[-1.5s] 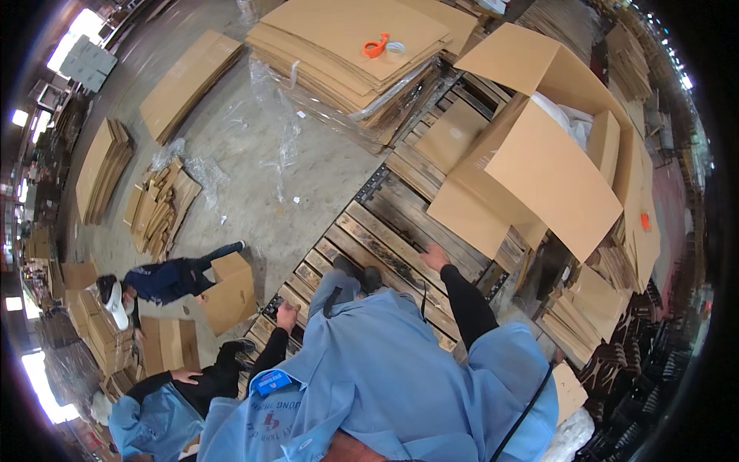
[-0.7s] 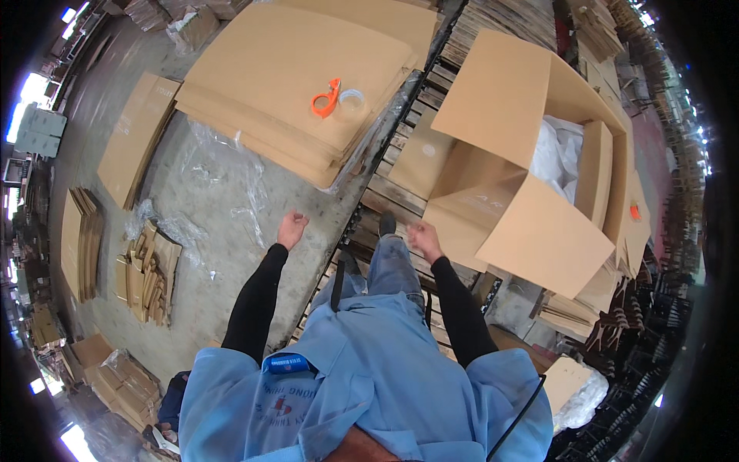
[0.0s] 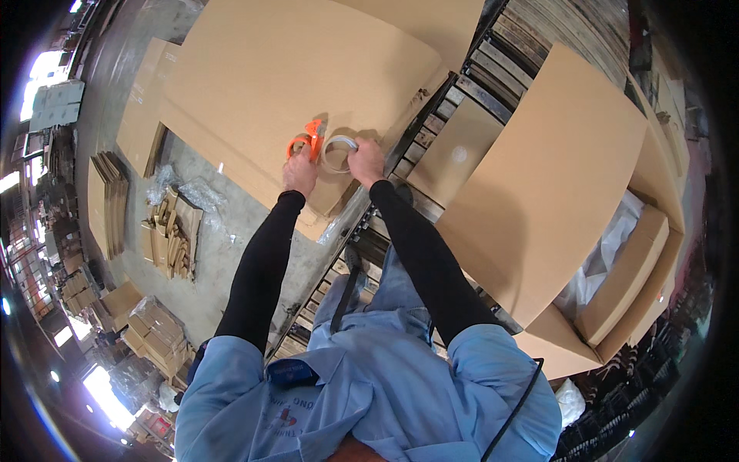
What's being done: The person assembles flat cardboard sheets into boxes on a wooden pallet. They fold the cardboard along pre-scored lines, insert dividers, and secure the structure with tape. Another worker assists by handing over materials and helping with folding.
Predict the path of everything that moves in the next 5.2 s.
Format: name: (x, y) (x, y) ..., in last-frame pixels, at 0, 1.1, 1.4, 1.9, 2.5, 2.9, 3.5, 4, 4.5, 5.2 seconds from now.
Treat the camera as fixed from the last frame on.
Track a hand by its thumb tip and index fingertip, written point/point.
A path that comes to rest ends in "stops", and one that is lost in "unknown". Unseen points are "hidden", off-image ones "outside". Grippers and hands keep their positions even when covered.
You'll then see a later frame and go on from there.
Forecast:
orange tape dispenser: (308, 140) (383, 380) (416, 409) (442, 437) (451, 415) (458, 411) (495, 420) stops
roll of clear tape: (339, 154) (398, 369) (406, 384) (426, 415) (436, 407) (447, 402) (490, 410) (490, 410) (492, 415) (487, 420)
left hand: (313, 165)/(308, 150) (369, 377)/(375, 366) (396, 407)/(408, 396) (426, 432)/(434, 428) (458, 375)/(461, 367) (456, 363)/(456, 356) (402, 393)/(399, 390) (437, 407)/(434, 404) (383, 392)/(379, 390) (425, 399)/(423, 396)
right hand: (348, 148)/(356, 142) (405, 371)/(413, 365) (413, 390)/(427, 386) (430, 423)/(436, 421) (438, 416)/(439, 414) (447, 411)/(445, 410) (480, 419)/(481, 415) (454, 393)/(448, 387) (489, 416)/(493, 416) (468, 404)/(465, 404)

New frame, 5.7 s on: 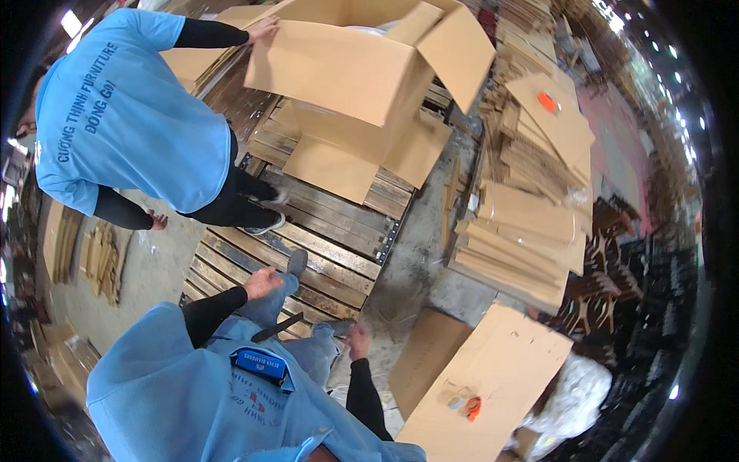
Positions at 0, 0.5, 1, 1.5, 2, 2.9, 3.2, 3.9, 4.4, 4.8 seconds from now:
large open cardboard box: (369, 75) (369, 75) (369, 65) (377, 62) (367, 56) (372, 36) (374, 33) (333, 32) stops
left hand: (279, 281)/(273, 279) (242, 209)/(237, 208) (209, 213)/(207, 217) (192, 145)/(190, 146) (250, 35)/(247, 32) (312, 30)/(314, 52) (311, 37)/(308, 57) (307, 6)/(306, 15) (291, 26)/(285, 34) (293, 22)/(291, 30)
right hand: (351, 325)/(353, 324) (413, 182)/(419, 184) (310, 43)/(326, 33) (323, 34)/(333, 42) (332, 37)/(335, 44) (294, 28)/(307, 29) (302, 23)/(312, 27) outside outside outside

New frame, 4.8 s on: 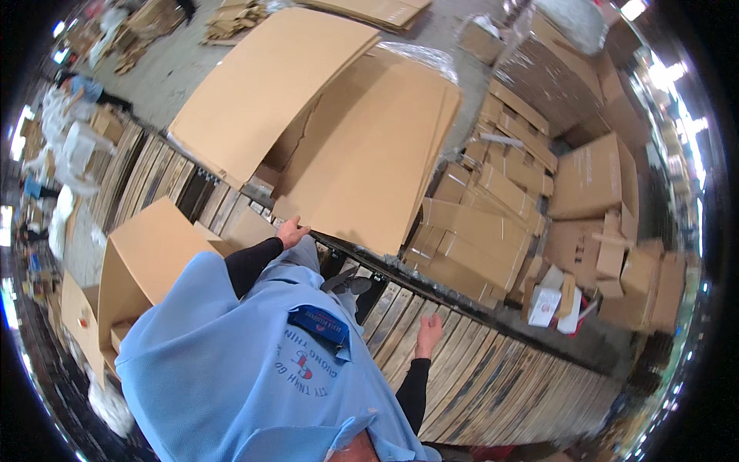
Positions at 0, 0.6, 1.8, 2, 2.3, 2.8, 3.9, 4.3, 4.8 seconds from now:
cardboard sheet with torn edge: (369, 150) (369, 150) (389, 161) (371, 159) (340, 136) (268, 101) (271, 88) outside hidden
plain honeycomb cardboard sheet: (271, 87) (271, 87) (271, 87) (271, 87) (271, 87) hidden hidden (311, 42) (467, 14)
left hand: (308, 230)/(298, 225) (277, 222)/(267, 221) (318, 200)/(311, 191) (292, 180)/(288, 174) (247, 145)/(244, 129) (237, 163)/(226, 167) (115, 156)/(129, 112) (140, 26)/outside unknown
right hand: (422, 316)/(434, 313) (402, 266)/(416, 260) (469, 236)/(466, 238) (453, 261)/(449, 260) (408, 253)/(414, 245) (278, 162)/(285, 161) (381, 97)/(376, 100) (569, 123)/(513, 129) (673, 205)/(677, 190)

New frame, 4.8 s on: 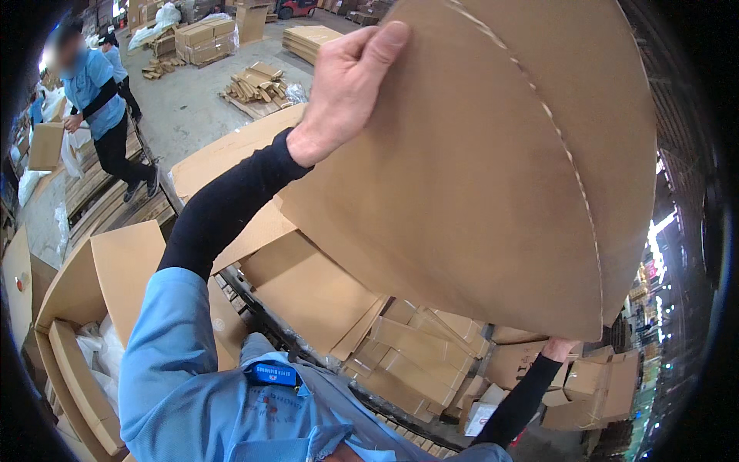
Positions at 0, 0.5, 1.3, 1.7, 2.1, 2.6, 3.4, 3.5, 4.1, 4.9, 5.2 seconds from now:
cardboard sheet with torn edge: (589, 127) (539, 87) (434, 165) (421, 152) (404, 147) (396, 145) hidden hidden hidden (327, 278) (350, 298)
plain honeycomb cardboard sheet: (462, 185) (448, 189) (357, 223) (355, 218) (358, 220) (363, 221) (394, 199) (412, 194) (466, 220) hidden hidden
notched, dented cardboard sheet: (231, 173) (231, 173) (231, 173) (231, 173) (231, 173) (231, 173) (231, 173) (231, 173) (231, 173) (226, 163) (248, 166)
left hand: (396, 32)/(398, 50) (312, 102)/(318, 73) (195, 145)/(212, 135) (189, 149)/(205, 140) (220, 156)/(235, 145) (233, 179)/(246, 172) (278, 189)/(280, 177) (299, 171)/(299, 166) (225, 270)/(210, 276) (179, 225)/(181, 225) (174, 219)/(178, 221)
right hand: (602, 313)/(610, 301) (641, 265)/(633, 244) (559, 252)/(535, 225) (517, 252)/(511, 238) (535, 267)/(524, 249) (540, 268)/(531, 249) (516, 286)/(507, 274) (519, 295)/(521, 282) (588, 313)/(595, 306) (381, 332)/(382, 323) (407, 347)/(408, 332)

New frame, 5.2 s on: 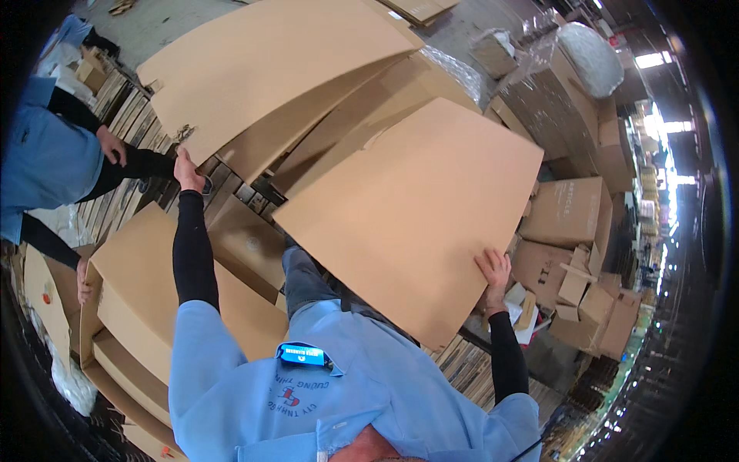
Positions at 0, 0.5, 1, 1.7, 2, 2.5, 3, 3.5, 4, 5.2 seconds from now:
cardboard sheet with torn edge: (416, 214) (445, 226) (472, 195) (386, 163) (394, 173) (387, 178) (400, 175) (393, 173) (369, 141) (510, 217)
notched, dented cardboard sheet: (277, 64) (291, 80) (291, 80) (291, 80) (291, 80) (291, 80) (291, 80) (291, 80) (279, 64) (331, 138)
left hand: (184, 147)/(189, 147) (341, 246)/(327, 245) (355, 210)/(343, 218) (310, 197)/(303, 186) (313, 221)/(302, 208) (317, 239)/(303, 227) (332, 202)/(324, 196) (282, 176)/(279, 174) (242, 168)/(229, 170) (382, 232)/(362, 214)
right hand: (475, 275)/(478, 259) (493, 294)/(490, 285) (531, 285)/(546, 272) (400, 228)/(408, 224) (412, 258)/(428, 258) (412, 283)/(416, 283) (442, 272)/(439, 270) (407, 299)/(410, 296) (399, 240)/(397, 240) (505, 326)/(499, 321)

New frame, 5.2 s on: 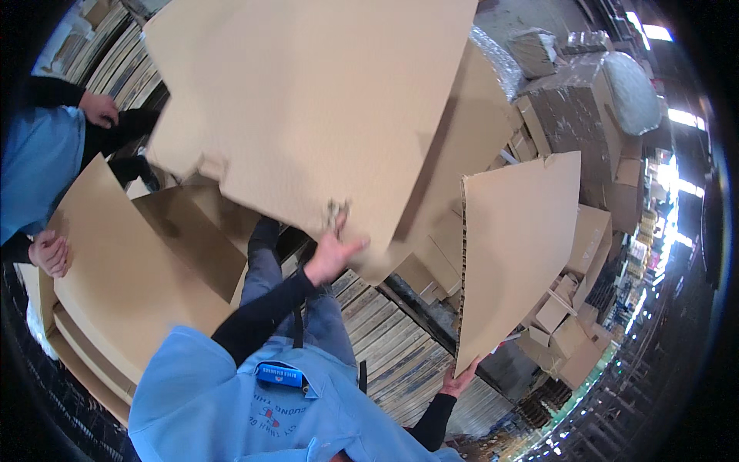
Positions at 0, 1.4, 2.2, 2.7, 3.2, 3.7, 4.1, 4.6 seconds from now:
cardboard sheet with torn edge: (517, 243) (409, 86) (292, 16) (263, 22) (268, 12) outside (448, 3) (676, 279)
notched, dented cardboard sheet: (318, 110) (349, 224) (368, 152) stops
left hand: (364, 241)/(345, 209) (369, 304)/(370, 305) (228, 146)/(231, 151) (231, 137)/(222, 134) (251, 131)/(238, 128) (244, 118)/(238, 113) unknown
right hand: (479, 360)/(474, 351) (433, 214)/(423, 207) (265, 119)/(267, 126) (257, 128)/(258, 137) (280, 121)/(279, 128) (341, 95)/(336, 90) (642, 329)/(628, 308) (643, 361)/(639, 347)

